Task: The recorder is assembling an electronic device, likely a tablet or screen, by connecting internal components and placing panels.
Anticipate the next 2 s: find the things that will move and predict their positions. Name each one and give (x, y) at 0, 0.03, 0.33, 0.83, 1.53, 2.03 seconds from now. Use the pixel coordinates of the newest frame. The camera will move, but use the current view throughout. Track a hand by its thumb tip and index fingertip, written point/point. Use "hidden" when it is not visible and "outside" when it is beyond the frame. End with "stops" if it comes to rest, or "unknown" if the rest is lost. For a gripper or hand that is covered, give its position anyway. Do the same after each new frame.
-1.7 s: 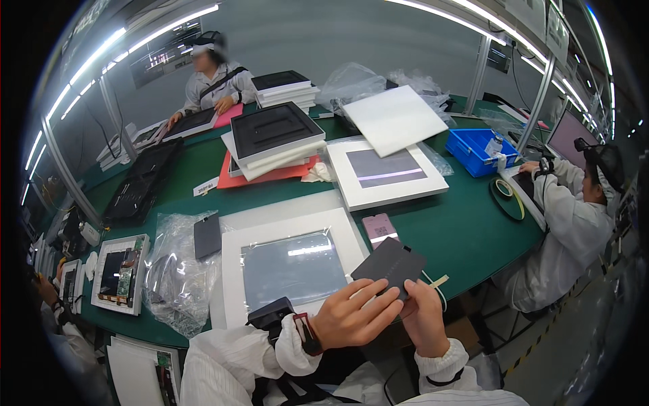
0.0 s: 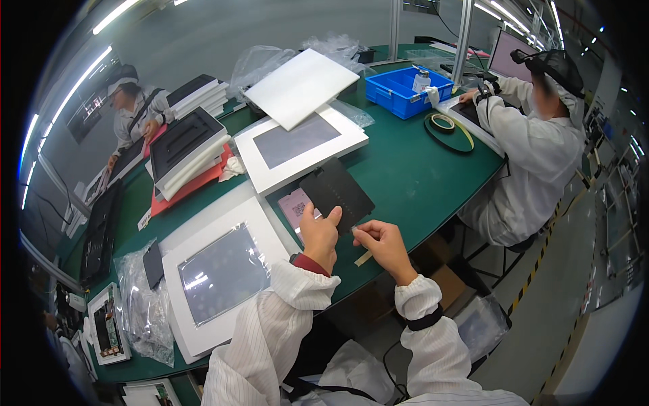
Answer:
dark gray flat rectangular device with white cable: (338, 196) (338, 196) (341, 194) (351, 195) (348, 205) (348, 205)
left hand: (339, 205)/(328, 198) (339, 206)/(328, 198) (344, 208)/(332, 198) (346, 214)/(322, 200) (288, 391)/(293, 386) (284, 382)/(286, 374)
right hand: (357, 231)/(355, 232) (356, 232)/(355, 232) (358, 229)/(358, 232) (367, 206)/(367, 198) (379, 215)/(379, 204) (369, 238)/(374, 224)

